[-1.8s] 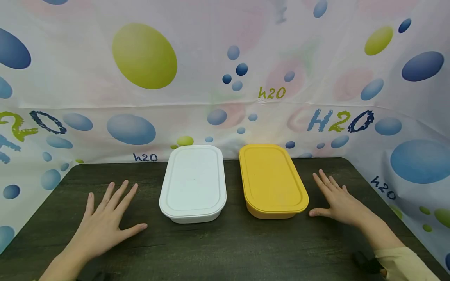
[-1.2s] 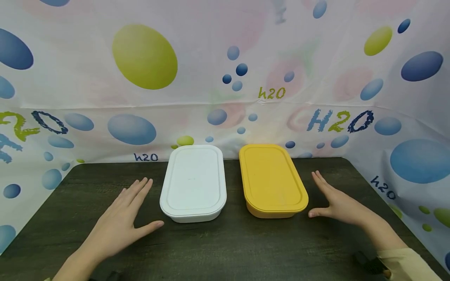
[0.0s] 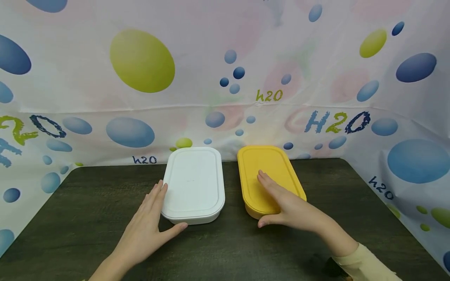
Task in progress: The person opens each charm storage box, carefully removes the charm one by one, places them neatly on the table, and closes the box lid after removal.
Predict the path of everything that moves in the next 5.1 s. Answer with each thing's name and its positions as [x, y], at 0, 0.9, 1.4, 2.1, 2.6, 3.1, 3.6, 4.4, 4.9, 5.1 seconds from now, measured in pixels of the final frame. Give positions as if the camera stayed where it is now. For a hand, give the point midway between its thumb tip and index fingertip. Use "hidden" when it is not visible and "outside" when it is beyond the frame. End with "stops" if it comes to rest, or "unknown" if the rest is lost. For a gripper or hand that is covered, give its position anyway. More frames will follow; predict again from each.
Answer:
white plastic box: [193, 220] [193, 220] [193, 220] [195, 221] [198, 220] [199, 221] [199, 221] [200, 187] stops
left hand: [176, 204] [172, 200] [170, 199] [172, 200] [175, 199] [177, 200] [177, 199] [174, 196] [169, 196] [165, 197]
right hand: [258, 199] [219, 202] [216, 199] [216, 199] [217, 198] [219, 198] [219, 197] [220, 196] [218, 193] [214, 191]

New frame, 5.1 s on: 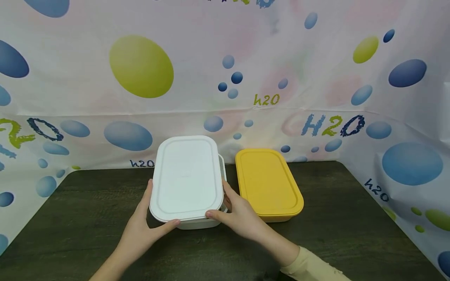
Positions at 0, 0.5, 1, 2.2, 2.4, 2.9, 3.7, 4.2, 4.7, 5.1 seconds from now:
white plastic lid: [187, 177] [177, 181] [170, 180] [142, 171] [138, 180] [134, 182] [105, 196] [97, 198] [95, 205] [87, 203]
left hand: [163, 200] [152, 205] [145, 206] [156, 192] [146, 194] [112, 194] [59, 202] [45, 215] [71, 221] [79, 227]
right hand: [212, 193] [207, 195] [194, 206] [145, 218] [139, 222] [117, 232] [134, 230] [125, 229] [115, 228] [107, 226]

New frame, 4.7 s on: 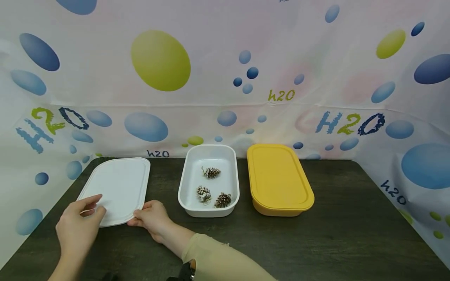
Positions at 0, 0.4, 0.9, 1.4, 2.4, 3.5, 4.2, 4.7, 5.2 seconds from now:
white plastic lid: [116, 190] [110, 188] [106, 189] [105, 189] [101, 192] stops
left hand: [95, 203] [102, 209] [101, 211] [104, 212] [124, 202] [234, 205] [256, 199] [259, 196] [259, 193]
right hand: [133, 212] [126, 210] [122, 212] [121, 215] [141, 210] [249, 191] [285, 183] [301, 185] [303, 184]

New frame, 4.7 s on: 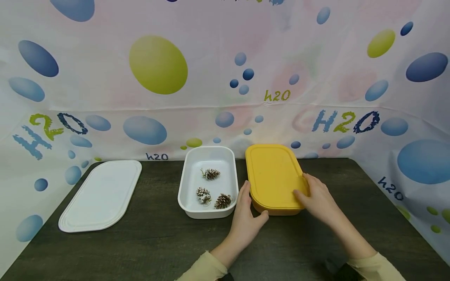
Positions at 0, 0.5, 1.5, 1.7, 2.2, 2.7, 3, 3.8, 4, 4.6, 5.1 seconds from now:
yellow plastic lid: [277, 176] [277, 176] [277, 176] [277, 174] [276, 169] [274, 162] [273, 159] [248, 155] [240, 156] [239, 161] [237, 160]
left hand: [258, 195] [258, 192] [259, 192] [258, 192] [256, 192] [254, 189] [253, 188] [256, 185] [256, 184] [251, 184] [236, 185]
right hand: [299, 183] [301, 182] [301, 182] [301, 178] [301, 171] [296, 171] [284, 188] [272, 192] [269, 195] [264, 195] [263, 190]

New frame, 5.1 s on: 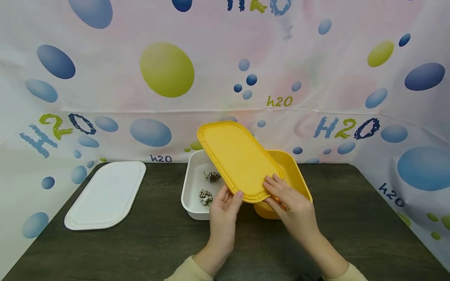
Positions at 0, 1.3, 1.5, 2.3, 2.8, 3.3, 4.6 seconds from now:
yellow plastic lid: [240, 162] [198, 172] [188, 174] [156, 188] [148, 190] [152, 194] [157, 193]
left hand: [239, 185] [169, 197] [164, 204] [127, 217] [117, 216] [119, 217] [129, 220]
right hand: [265, 191] [226, 192] [215, 196] [179, 206] [169, 210] [168, 219] [172, 217]

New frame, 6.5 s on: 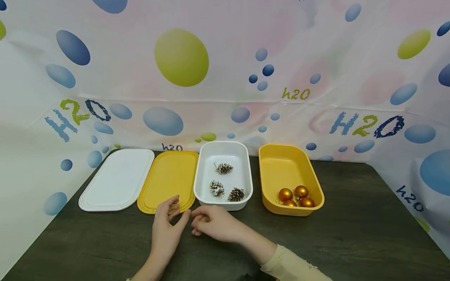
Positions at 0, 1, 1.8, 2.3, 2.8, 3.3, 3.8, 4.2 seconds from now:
white-tipped pinecone charm: [217, 188] [217, 188] [215, 187] [216, 187] [217, 186] [212, 186] [209, 210] [208, 220]
left hand: [182, 203] [198, 195] stops
right hand: [190, 218] [220, 194] [221, 185] [222, 181] [223, 180] [225, 179] [225, 203] [221, 217]

